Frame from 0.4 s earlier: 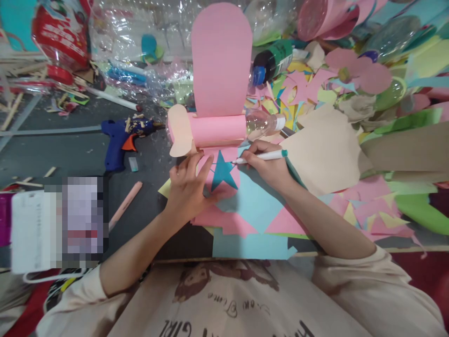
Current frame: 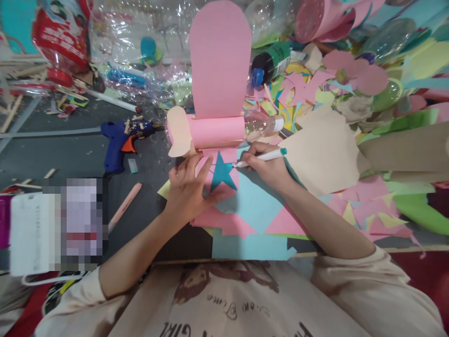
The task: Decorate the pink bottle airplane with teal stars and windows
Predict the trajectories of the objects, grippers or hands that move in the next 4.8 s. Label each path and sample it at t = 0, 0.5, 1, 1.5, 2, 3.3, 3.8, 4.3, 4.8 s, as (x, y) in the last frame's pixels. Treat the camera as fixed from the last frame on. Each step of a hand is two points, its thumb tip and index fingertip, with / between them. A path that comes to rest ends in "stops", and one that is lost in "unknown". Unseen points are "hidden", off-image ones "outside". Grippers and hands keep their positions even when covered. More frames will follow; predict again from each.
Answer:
white marker with teal end: (261, 158) (263, 156) (264, 156) (262, 161) (264, 161) (237, 161) stops
right hand: (242, 157)/(248, 165) (245, 155)/(251, 163) (247, 154)/(254, 163) (243, 158)/(250, 167) (238, 154)/(244, 164) (220, 160)/(226, 168) (221, 158)/(227, 166) (223, 159)/(227, 166) (225, 160)/(231, 167)

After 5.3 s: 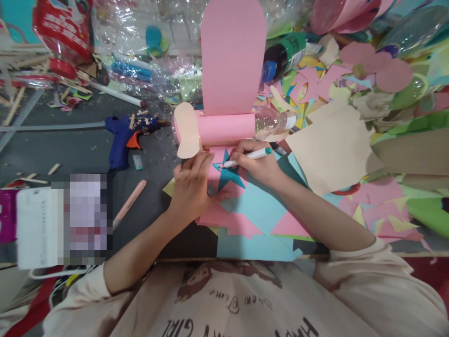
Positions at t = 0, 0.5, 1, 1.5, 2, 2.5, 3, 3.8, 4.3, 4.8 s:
white marker with teal end: (247, 158) (247, 157) (248, 157) (248, 156) (249, 157) (250, 157) (262, 157) (238, 176) (278, 146) (286, 108)
pink bottle airplane: (227, 127) (227, 127) (227, 127) (227, 127) (227, 127) (227, 127) (227, 127) (227, 127) (227, 127) (222, 117)
right hand: (232, 157)/(237, 165) (232, 153)/(236, 164) (233, 153)/(238, 163) (235, 153)/(240, 163) (236, 153)/(241, 164) (238, 152)/(243, 163) (248, 150)/(253, 163) (222, 196)/(208, 178) (259, 154)/(237, 149) (261, 135)/(266, 118)

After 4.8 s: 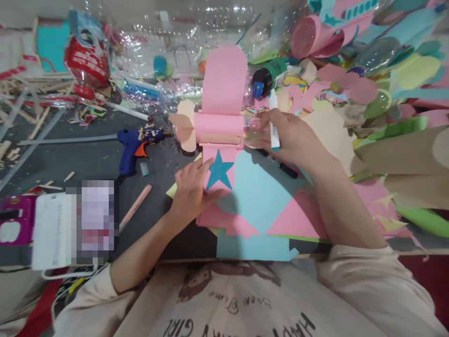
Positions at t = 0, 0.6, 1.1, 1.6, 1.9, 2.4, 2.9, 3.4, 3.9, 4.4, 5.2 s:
white marker with teal end: (274, 120) (276, 151) (255, 197) (325, 170) (316, 152) (290, 157) (290, 150) (288, 135) (289, 130) (266, 195) (257, 172)
pink bottle airplane: (219, 128) (213, 115) (199, 110) (237, 140) (245, 153) (230, 163) (235, 154) (234, 141) (232, 136) (230, 141) (230, 144)
blue hot glue gun: (133, 142) (133, 142) (133, 142) (133, 142) (133, 142) (134, 140) (129, 138) (118, 137) (115, 141) stops
left hand: (227, 190)/(212, 160) (223, 197)/(223, 163) (193, 167)/(177, 146) (184, 139)/(174, 128) (193, 144)/(189, 135) (144, 151)/(132, 136) (145, 151)/(129, 131) (137, 146)/(119, 127) (223, 181)/(225, 165) (227, 185)/(221, 165) (218, 184)/(217, 164)
right hand: (254, 143)/(257, 129) (239, 164)/(256, 156) (235, 204)/(232, 201) (283, 173)/(305, 161) (269, 169)/(313, 136) (249, 178)/(271, 149) (254, 166)/(274, 139) (254, 153)/(273, 126) (252, 156)/(275, 119) (259, 195)/(233, 178) (234, 171)/(237, 172)

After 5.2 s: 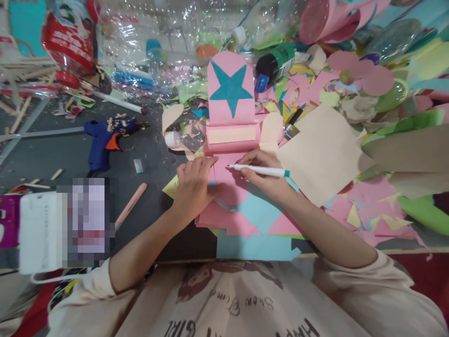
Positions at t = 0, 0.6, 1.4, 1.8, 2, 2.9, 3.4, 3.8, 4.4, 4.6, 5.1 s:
white marker with teal end: (260, 170) (245, 174) (245, 175) (251, 175) (260, 176) (280, 177) (278, 181) (276, 181) (267, 195) (261, 202) (253, 211)
right hand: (235, 169)/(238, 170) (225, 175)/(223, 174) (227, 175)/(224, 178) (234, 173)/(231, 178) (242, 172)/(239, 177) (260, 171)/(263, 178) (257, 174)/(254, 175) (256, 176)/(254, 177) (245, 189)/(242, 192) (241, 195)/(237, 198) (235, 203)/(230, 207)

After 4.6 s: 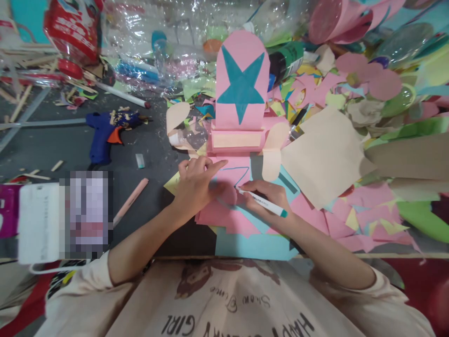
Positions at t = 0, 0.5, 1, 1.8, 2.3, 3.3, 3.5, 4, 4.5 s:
white marker with teal end: (262, 201) (254, 210) (251, 214) (261, 169) (259, 170) (259, 175) (259, 177) (256, 186) (250, 203)
left hand: (221, 182)/(226, 163) (224, 182)/(226, 163) (227, 182)/(226, 163) (232, 183)/(223, 157) (227, 182)/(223, 157) (227, 180)/(224, 157) (221, 174)/(224, 157) stops
right hand: (242, 194)/(238, 196) (236, 201)/(231, 205) (234, 206)/(228, 210) (245, 167)/(241, 163) (243, 168)/(239, 162) (242, 173)/(236, 173) (241, 174)/(236, 175) (238, 185)/(233, 187) (232, 203)/(226, 207)

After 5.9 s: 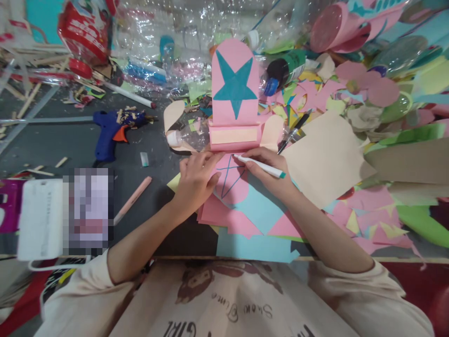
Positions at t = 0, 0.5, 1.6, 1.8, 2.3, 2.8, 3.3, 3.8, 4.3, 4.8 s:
white marker with teal end: (260, 166) (260, 167) (266, 175) (245, 177) (243, 176) (259, 179) (270, 183) (271, 181) (271, 180) (269, 171)
right hand: (243, 162)/(240, 161) (243, 164)/(240, 168) (247, 173)/(243, 177) (230, 178)/(226, 174) (228, 179)/(222, 176) (239, 183)/(239, 187) (252, 191)/(258, 195) (257, 187)/(257, 193) (258, 185)/(258, 193) (250, 167)/(248, 173)

